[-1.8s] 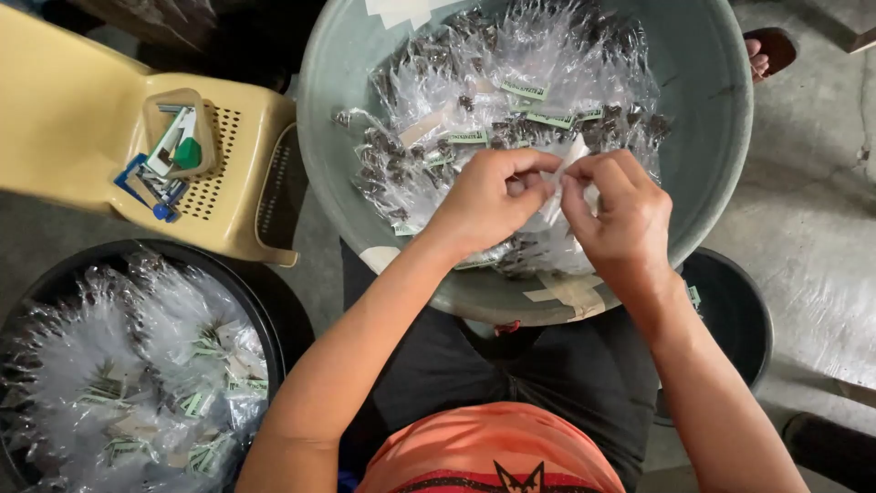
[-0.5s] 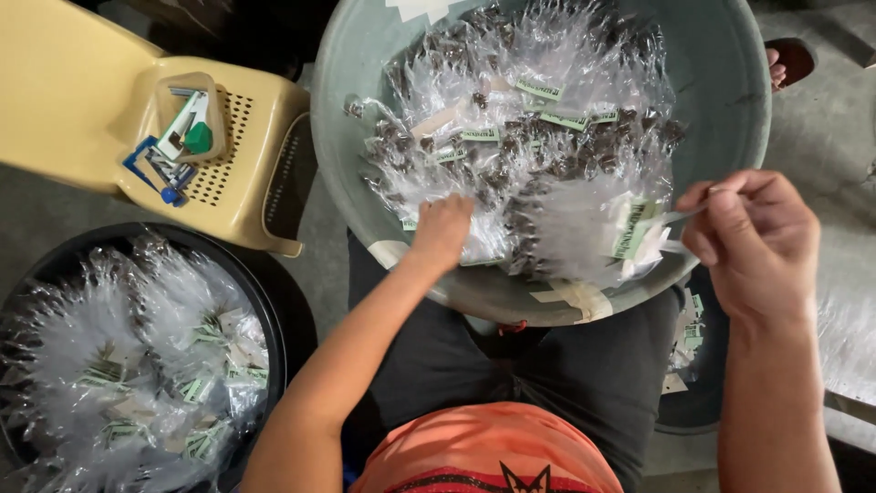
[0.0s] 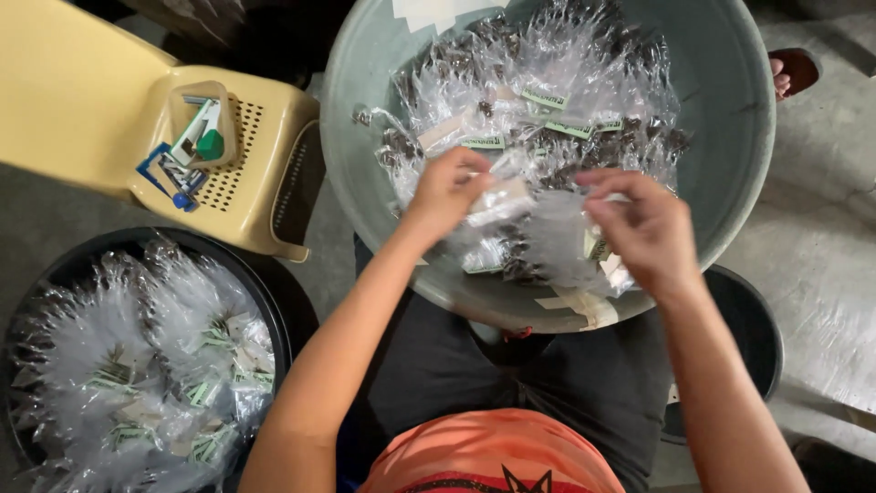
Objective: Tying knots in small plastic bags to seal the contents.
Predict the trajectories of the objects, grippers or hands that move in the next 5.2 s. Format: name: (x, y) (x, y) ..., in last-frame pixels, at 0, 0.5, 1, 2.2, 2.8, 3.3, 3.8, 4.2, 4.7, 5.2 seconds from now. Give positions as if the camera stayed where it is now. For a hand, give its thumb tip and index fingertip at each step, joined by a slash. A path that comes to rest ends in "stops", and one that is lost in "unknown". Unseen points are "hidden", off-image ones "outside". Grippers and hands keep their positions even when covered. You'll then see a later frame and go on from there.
bundle of clear plastic packets: (568, 244) (552, 245) (587, 254) (531, 241) (564, 242) (546, 222) (553, 207) (521, 212) (530, 235) (556, 236)
small labeled plastic packet: (495, 205) (528, 205) (574, 205) (541, 185) hidden hidden hidden hidden hidden hidden
small labeled plastic packet: hidden hidden hidden hidden hidden hidden (437, 122) (518, 152) (547, 175) hidden
left hand: (489, 175)/(488, 161) (531, 182)/(510, 195) (575, 288)/(577, 283) (531, 180)/(547, 169) (555, 215)/(549, 228) (516, 191)/(509, 202) (429, 156)/(432, 161) (504, 167)/(506, 154) (537, 169)/(561, 164) (556, 176)/(559, 173)
right hand: (584, 200)/(589, 195) (559, 204)/(566, 196) (584, 193)/(585, 187) (546, 186)/(548, 182) (585, 240)/(593, 225) (662, 210)/(654, 203) (635, 213)/(633, 205) (553, 167)/(555, 170) (554, 175)/(559, 181) (572, 202)/(577, 186)

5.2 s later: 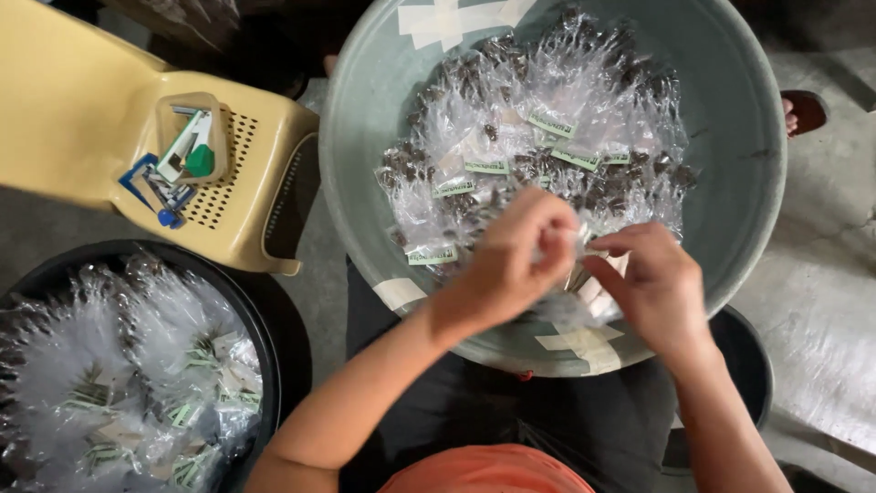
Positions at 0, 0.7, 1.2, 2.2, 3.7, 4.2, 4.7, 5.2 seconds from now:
bundle of clear plastic packets: (572, 294) (561, 272) (549, 270) (546, 299) (529, 298) (541, 302) (544, 301) (551, 306)
small labeled plastic packet: hidden (442, 160) (473, 149) (551, 252) hidden hidden hidden hidden
small labeled plastic packet: hidden hidden hidden hidden (534, 235) (553, 250) (563, 230) (560, 259)
left hand: (577, 239)/(580, 234) (440, 206)/(449, 209) (460, 173)/(464, 192) (557, 246)/(558, 240) (518, 236)/(526, 220) (545, 254)/(551, 249) (551, 250)/(570, 247) (556, 267)/(548, 257)
right hand: (587, 254)/(594, 240) (667, 308)/(668, 295) (603, 274)/(606, 266) (563, 240)/(561, 234) (563, 250)/(561, 253) (557, 250)/(556, 248) (571, 245)/(572, 247) (560, 261)/(563, 244)

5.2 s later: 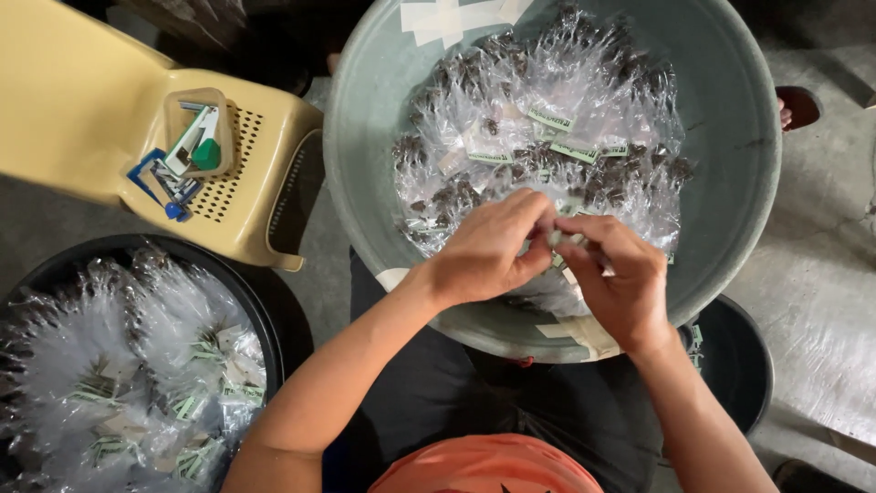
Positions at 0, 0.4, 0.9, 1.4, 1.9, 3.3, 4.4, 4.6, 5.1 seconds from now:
bundle of clear plastic packets: (550, 285) (559, 270) (560, 254) (548, 229) (545, 238) (551, 264) (552, 237) (532, 240) (523, 271)
small labeled plastic packet: hidden hidden hidden hidden (481, 140) (566, 197) hidden hidden hidden
small labeled plastic packet: hidden hidden hidden hidden hidden hidden (470, 141) (493, 163) (530, 208)
left hand: (554, 247)/(547, 238) (579, 201)/(587, 197) (556, 248)/(553, 254) (562, 265)/(550, 273) (485, 164)/(486, 158) (558, 219)/(550, 215) (454, 155)/(454, 153) (479, 172)/(483, 159) (517, 206)/(534, 186)
right hand: (558, 241)/(561, 225) (593, 244)/(594, 229) (601, 237)/(597, 214) (565, 275)/(566, 260) (615, 281)/(612, 281) (558, 214)/(566, 207) (625, 230)/(620, 235) (568, 208)/(572, 202) (534, 205)/(536, 205)

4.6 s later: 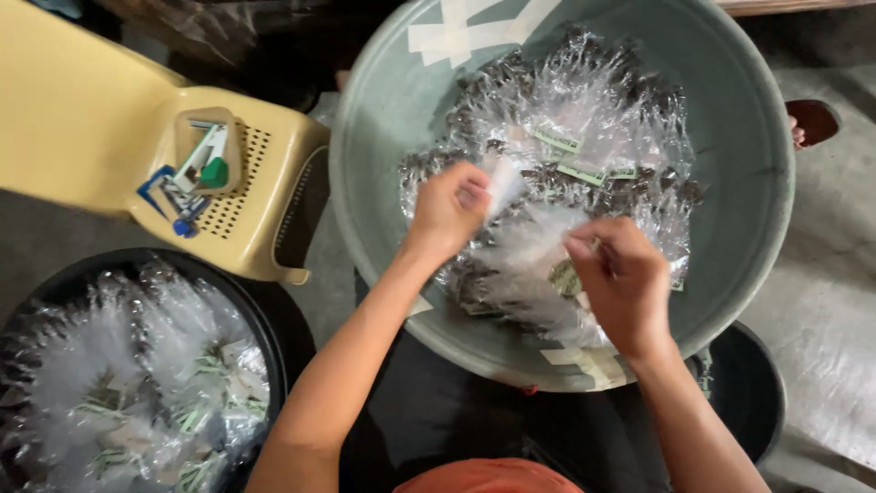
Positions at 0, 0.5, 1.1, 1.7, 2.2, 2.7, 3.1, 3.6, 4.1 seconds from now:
bundle of clear plastic packets: (537, 271) (527, 302) (537, 323) (545, 315) (541, 299) (547, 305) (530, 286) (531, 297) (526, 297)
small labeled plastic packet: (498, 189) (535, 240) hidden hidden hidden hidden hidden hidden hidden
left hand: (485, 197)/(489, 184) (521, 237)/(539, 217) (549, 258)/(555, 252) (550, 260)/(564, 250) (541, 229)/(544, 231) (542, 255)/(560, 251) (540, 244)/(557, 238) (516, 240)/(520, 261) (533, 256)/(537, 244)
right hand: (573, 240)/(578, 233) (539, 237)/(541, 237) (539, 272)/(561, 243) (552, 229)/(547, 227) (553, 271)/(551, 240) (592, 219)/(596, 211) (567, 242)/(558, 234) (554, 235)/(559, 231) (536, 258)/(533, 261)

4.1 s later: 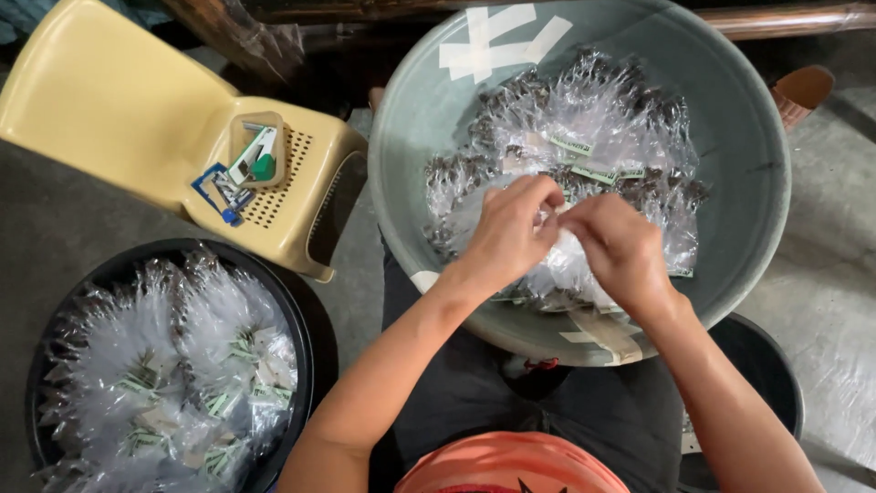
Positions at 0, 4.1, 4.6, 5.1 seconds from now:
bundle of clear plastic packets: (550, 257) (289, 391) stops
clear plastic tie strip with card: hidden (695, 411) (702, 400) (806, 289)
left hand: (555, 222)/(560, 208) (482, 200)/(474, 197) (597, 268)/(611, 240) (771, 335)/(773, 309)
right hand: (559, 222)/(557, 224) (710, 407)/(712, 399) (711, 392)/(711, 400) (827, 295)/outside

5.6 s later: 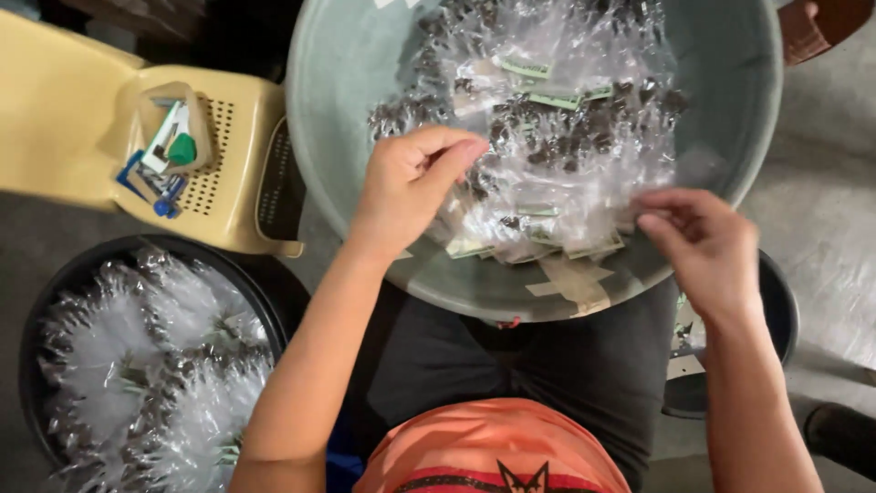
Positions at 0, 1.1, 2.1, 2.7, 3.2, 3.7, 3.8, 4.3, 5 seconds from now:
clear plastic tie strip with card: (616, 203) (532, 182) (529, 206) (544, 248) (530, 223) (533, 240) (560, 238) (584, 235) (537, 217)
small labeled plastic packet: hidden hidden hidden hidden hidden hidden hidden (464, 169) (526, 213)
left hand: (480, 152)/(491, 154) (523, 199)/(530, 195) (510, 201)/(521, 205) (533, 215)/(535, 224) (520, 231)/(522, 235) (531, 231)/(524, 250) (526, 255)/(512, 254) (450, 191)/(449, 198) (517, 203)/(528, 197)
right hand: (647, 223)/(663, 197) (538, 178)/(535, 159) (528, 191)/(530, 176) (541, 158)/(524, 199) (529, 217)/(542, 202) (538, 233)/(540, 239) (578, 225)/(577, 224) (614, 209)/(615, 206) (531, 204)/(534, 203)

